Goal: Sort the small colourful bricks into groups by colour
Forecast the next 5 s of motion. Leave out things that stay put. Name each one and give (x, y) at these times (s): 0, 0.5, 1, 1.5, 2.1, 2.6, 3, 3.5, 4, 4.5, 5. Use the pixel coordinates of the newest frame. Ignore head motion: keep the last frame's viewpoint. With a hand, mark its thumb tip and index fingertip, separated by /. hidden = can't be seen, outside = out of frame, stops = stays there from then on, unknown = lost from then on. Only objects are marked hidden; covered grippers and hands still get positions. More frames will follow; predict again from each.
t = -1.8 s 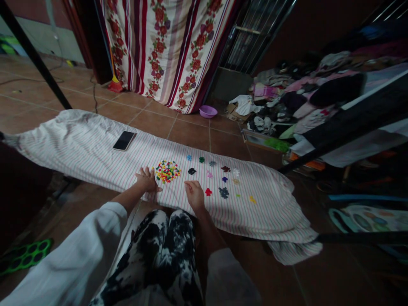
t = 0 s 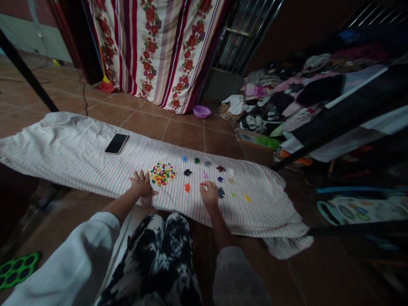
small red brick: hidden hidden hidden hidden hidden (176, 176) (197, 180) (206, 191) hidden hidden hidden
right hand: (203, 186)/(201, 185) (205, 190)/(202, 188) (202, 189)/(198, 186) (179, 182)/(176, 181) (173, 177)/(171, 176) (180, 178)/(178, 176) (199, 182)/(197, 181) (208, 190)/(205, 191) (203, 191)/(202, 188) (205, 192)/(203, 185) (207, 192)/(203, 184)

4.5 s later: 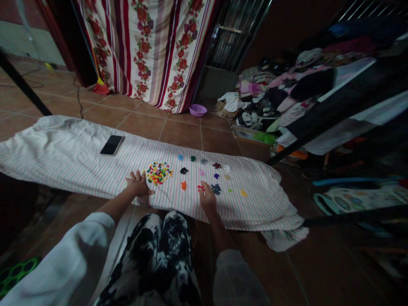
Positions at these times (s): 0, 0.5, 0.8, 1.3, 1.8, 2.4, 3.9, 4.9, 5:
small red brick: hidden hidden hidden hidden (163, 183) (195, 181) hidden hidden hidden
right hand: (202, 189)/(199, 183) (204, 190)/(200, 182) (192, 184)/(188, 181) (162, 185)/(161, 182) (164, 186)/(162, 183) (197, 183)/(194, 181) (191, 183)/(187, 181) (158, 181)/(159, 180) (157, 181)/(159, 180)

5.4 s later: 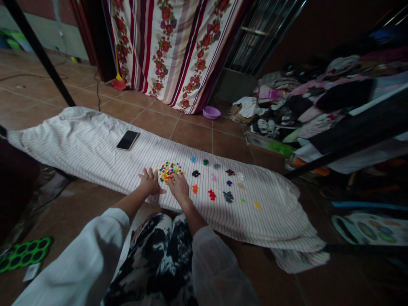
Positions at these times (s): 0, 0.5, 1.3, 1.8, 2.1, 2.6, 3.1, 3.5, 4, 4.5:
small red brick: (168, 179) (183, 184) (215, 198) hidden hidden hidden hidden hidden hidden hidden
right hand: (170, 179)/(170, 178) (185, 187)/(183, 185) (212, 203)/(211, 199) (213, 200)/(213, 194) (213, 200)/(212, 196) (213, 198)/(212, 195) (178, 184)/(175, 182) (171, 178)/(167, 177) (169, 176)/(168, 176) (177, 176)/(174, 175)

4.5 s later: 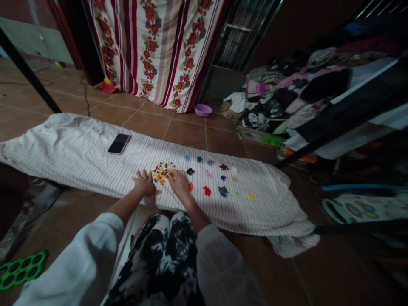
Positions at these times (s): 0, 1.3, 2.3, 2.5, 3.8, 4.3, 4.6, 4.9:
small red brick: (168, 173) (209, 187) hidden hidden hidden hidden hidden hidden
small red brick: hidden hidden hidden hidden hidden hidden (166, 170) (179, 175)
right hand: (171, 176)/(168, 174) (213, 188)/(207, 186) (184, 181)/(180, 180) (176, 180)/(172, 179) (168, 172)/(168, 174) (168, 172)/(168, 174) (167, 173)/(166, 172) (180, 177)/(178, 175)

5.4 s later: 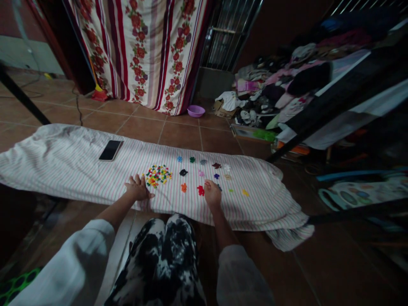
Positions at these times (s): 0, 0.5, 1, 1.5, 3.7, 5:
right hand: (207, 185)/(205, 182) (208, 191)/(203, 185) (205, 188)/(201, 183) (164, 184)/(162, 183) (197, 190)/(197, 190) (208, 193)/(205, 188)

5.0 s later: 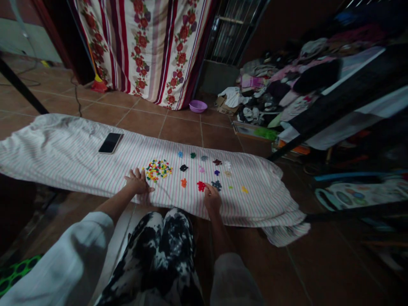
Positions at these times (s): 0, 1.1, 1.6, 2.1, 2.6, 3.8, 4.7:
small red brick: hidden hidden hidden hidden (166, 172) (206, 188) hidden
right hand: (208, 190)/(204, 185) (186, 182)/(183, 179) (161, 169)/(160, 167) (161, 167)/(160, 167) (168, 173)/(166, 171) (208, 192)/(206, 188) (204, 187)/(200, 184)

